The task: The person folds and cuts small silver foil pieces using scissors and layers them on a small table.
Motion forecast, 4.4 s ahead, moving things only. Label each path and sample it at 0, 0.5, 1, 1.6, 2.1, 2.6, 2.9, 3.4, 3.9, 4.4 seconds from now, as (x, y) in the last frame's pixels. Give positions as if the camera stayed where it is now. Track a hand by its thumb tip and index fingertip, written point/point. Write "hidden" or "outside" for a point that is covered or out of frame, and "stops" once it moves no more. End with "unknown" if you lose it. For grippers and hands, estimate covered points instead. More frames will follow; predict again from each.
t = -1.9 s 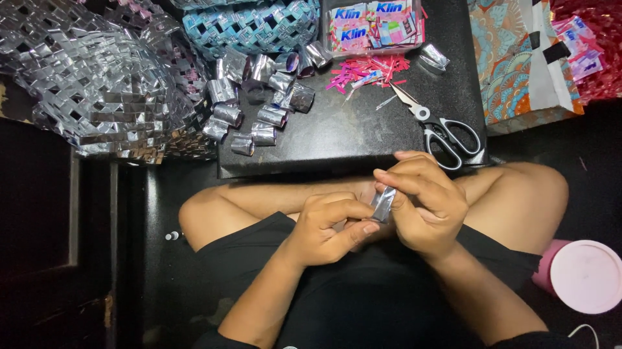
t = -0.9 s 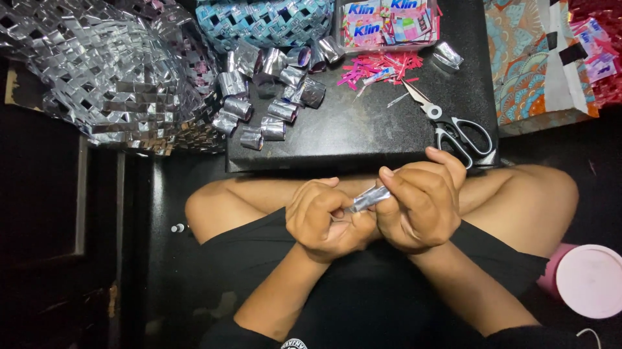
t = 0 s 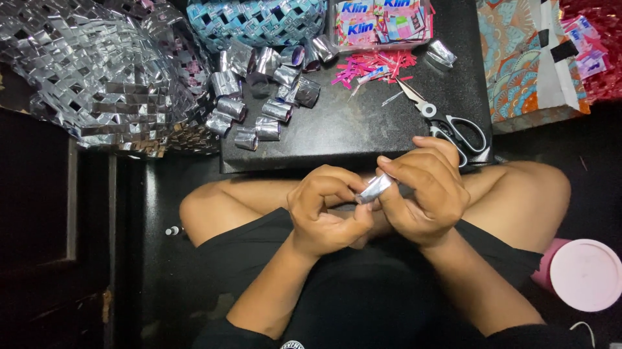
folded silver foil strip: (374, 188) (380, 192) (371, 191) (364, 191) (352, 173) (369, 168) (368, 169) (368, 181) (369, 216) (378, 213)
left hand: (375, 198)/(353, 199) (383, 215)/(354, 208) (373, 207)/(342, 212) (354, 191)/(340, 211) (344, 162)/(346, 158) (369, 183)/(358, 160) (368, 178)/(362, 159) (370, 198)/(363, 182) (362, 222)/(352, 223) (362, 218)/(357, 215)
right hand: (377, 170)/(380, 161) (380, 167)/(383, 160) (379, 172)/(377, 166) (371, 177)/(370, 170) (360, 191)/(356, 170) (375, 171)/(375, 164) (369, 181)/(369, 162) (380, 180)/(379, 182) (376, 210)/(384, 221) (387, 229)/(380, 220)

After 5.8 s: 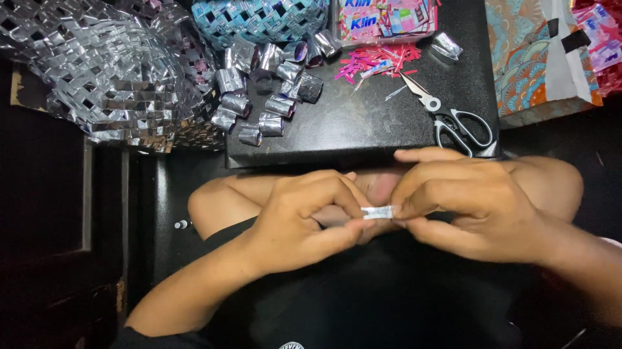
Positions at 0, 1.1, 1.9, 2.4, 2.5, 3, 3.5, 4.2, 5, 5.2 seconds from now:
folded silver foil strip: (377, 212) (376, 152) (359, 139) (360, 152) (361, 153) (371, 160) (369, 160) (369, 187) (372, 172) (380, 169)
left hand: (360, 227)/(354, 222) (367, 161)/(363, 149) (356, 152)/(348, 136) (365, 163)/(358, 143) (366, 164)/(361, 146) (367, 172)/(366, 161) (360, 168)/(364, 163) (362, 191)/(355, 185) (364, 184)/(371, 160) (369, 175)/(370, 170)
right hand: (409, 224)/(408, 221) (411, 115)/(416, 81) (405, 102)/(408, 90) (372, 160)/(372, 146) (376, 160)/(377, 147) (380, 167)/(380, 164) (380, 167)/(376, 164) (383, 193)/(384, 189) (399, 185)/(409, 184) (395, 177)/(407, 176)

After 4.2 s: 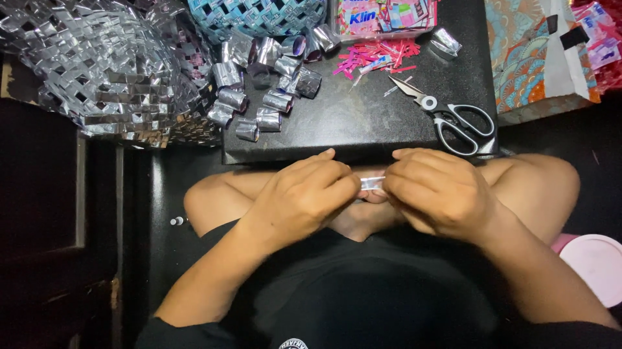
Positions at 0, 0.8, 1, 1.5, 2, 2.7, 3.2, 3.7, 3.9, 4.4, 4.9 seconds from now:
folded silver foil strip: (371, 183) (374, 169) (382, 165) (365, 144) (363, 139) (366, 146) (359, 151) (359, 153) (344, 144) (372, 160) (373, 158)
black and white scissors: (439, 110) (439, 110) (439, 110) (438, 105) (393, 188) (383, 177) (427, 170) (396, 184) (396, 183) (397, 188) (452, 111)
left hand: (363, 187)/(356, 182) (366, 180)/(373, 156) (370, 172)/(372, 166) (354, 149)/(358, 147) (349, 141)/(353, 140) (357, 145)/(365, 151) (347, 156)/(355, 166) (369, 159)/(367, 151) (345, 147)/(345, 145) (365, 163)/(350, 171) (361, 169)/(359, 158)
right hand: (385, 189)/(386, 185) (401, 181)/(412, 181) (397, 174)/(409, 172) (398, 100)/(413, 82) (377, 160)/(367, 115) (372, 155)/(355, 133) (410, 145)/(400, 125) (382, 151)/(378, 152) (394, 149)/(379, 135) (386, 168)/(363, 149) (421, 101)/(419, 74)

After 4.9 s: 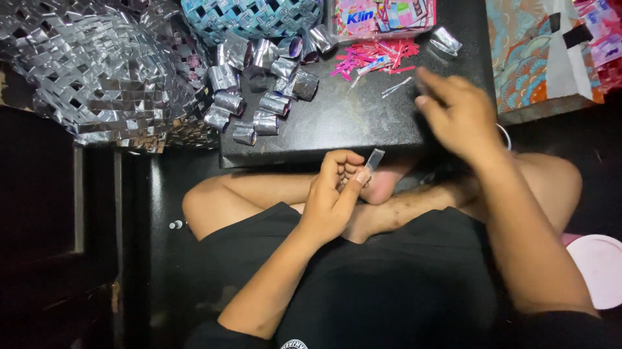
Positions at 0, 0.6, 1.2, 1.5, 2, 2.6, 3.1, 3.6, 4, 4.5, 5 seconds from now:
folded silver foil strip: (372, 163) (373, 160) (374, 169) (382, 174) (373, 166) (379, 164) (379, 162) (372, 160) (435, 63) stops
black and white scissors: (453, 114) (436, 110) stops
silver foil loop: (305, 84) (305, 84) (305, 84) (305, 84) (305, 84) (305, 84) (305, 84) (305, 84) (305, 84) (305, 84) (327, 89)
left hand: (361, 175)/(359, 163) (360, 167)/(365, 157) (388, 185)/(374, 170) (386, 194)/(377, 194) (375, 183)/(366, 185) (377, 183)/(376, 174) (384, 188)/(369, 158) (369, 164)/(362, 152) (335, 169)/(325, 145) (319, 132)/(309, 113) (340, 101)/(330, 103)
right hand: (421, 104)/(419, 76) (379, 167)/(376, 142) (376, 155)/(378, 153) (383, 158)/(390, 148) (377, 151)/(375, 147) (382, 166)/(385, 151) (386, 153)/(394, 142) (383, 166)/(391, 158) (446, 79)/(454, 76) (441, 80)/(444, 68) (422, 109)/(428, 95)

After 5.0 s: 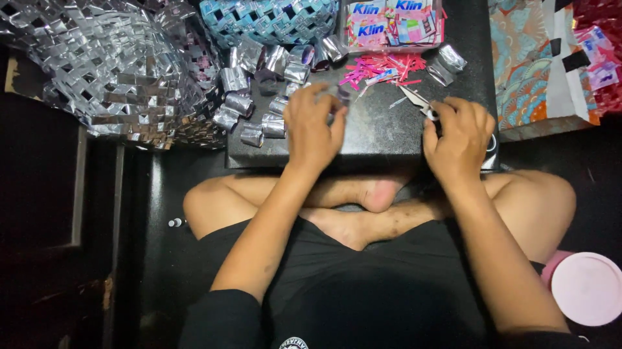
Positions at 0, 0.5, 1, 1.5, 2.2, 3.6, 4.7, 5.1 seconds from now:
silver foil loop: (335, 98) (368, 124) (355, 130) (355, 144) (362, 130) (367, 131) (366, 125) (365, 113)
left hand: (347, 109)/(337, 111) (364, 143)/(360, 132) (361, 138)/(363, 130) (357, 145)/(361, 139) (359, 140)/(357, 123) (355, 131)/(357, 120) (356, 129)/(354, 118) (361, 118)/(350, 116)
right hand: (427, 120)/(433, 107) (369, 137)/(379, 107) (368, 129)/(370, 106) (372, 144)/(370, 140) (372, 143)/(374, 133) (380, 131)/(376, 120) (379, 127)/(378, 115) (377, 122)/(380, 120)

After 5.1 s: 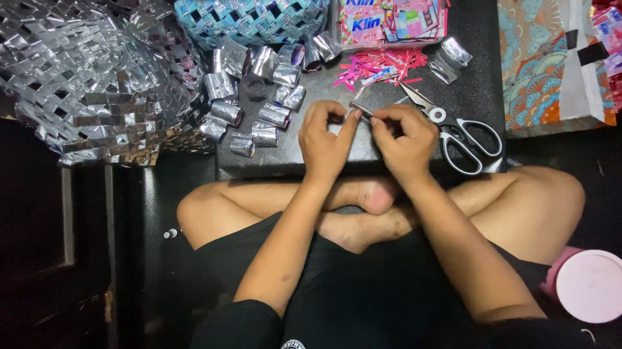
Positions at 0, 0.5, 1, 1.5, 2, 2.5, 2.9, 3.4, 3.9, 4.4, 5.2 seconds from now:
black and white scissors: (448, 122) (448, 122) (448, 122) (448, 122) (448, 122) (448, 122) (448, 122) (443, 130) (384, 184) (404, 183) (412, 199)
silver foil loop: (362, 111) (369, 100) (358, 107) (360, 111) (359, 113) (362, 110) (367, 106) (362, 97) (372, 137) (366, 146) (367, 160)
left hand: (357, 114)/(345, 114) (360, 114)/(363, 104) (354, 111)/(357, 102) (361, 119)/(359, 99) (353, 114)/(350, 107) (351, 111)/(349, 110) (350, 108)/(350, 108) (343, 105)/(346, 102) (356, 141)/(357, 137) (350, 150)/(349, 171) (359, 191)/(354, 157)
right hand: (375, 118)/(377, 116) (364, 120)/(362, 114) (367, 113)/(373, 97) (368, 115)/(372, 103) (367, 109)/(370, 108) (376, 108)/(377, 109) (402, 85)/(406, 74) (402, 103)/(413, 93) (371, 139)/(356, 137) (397, 132)/(380, 112) (395, 147)/(393, 146)

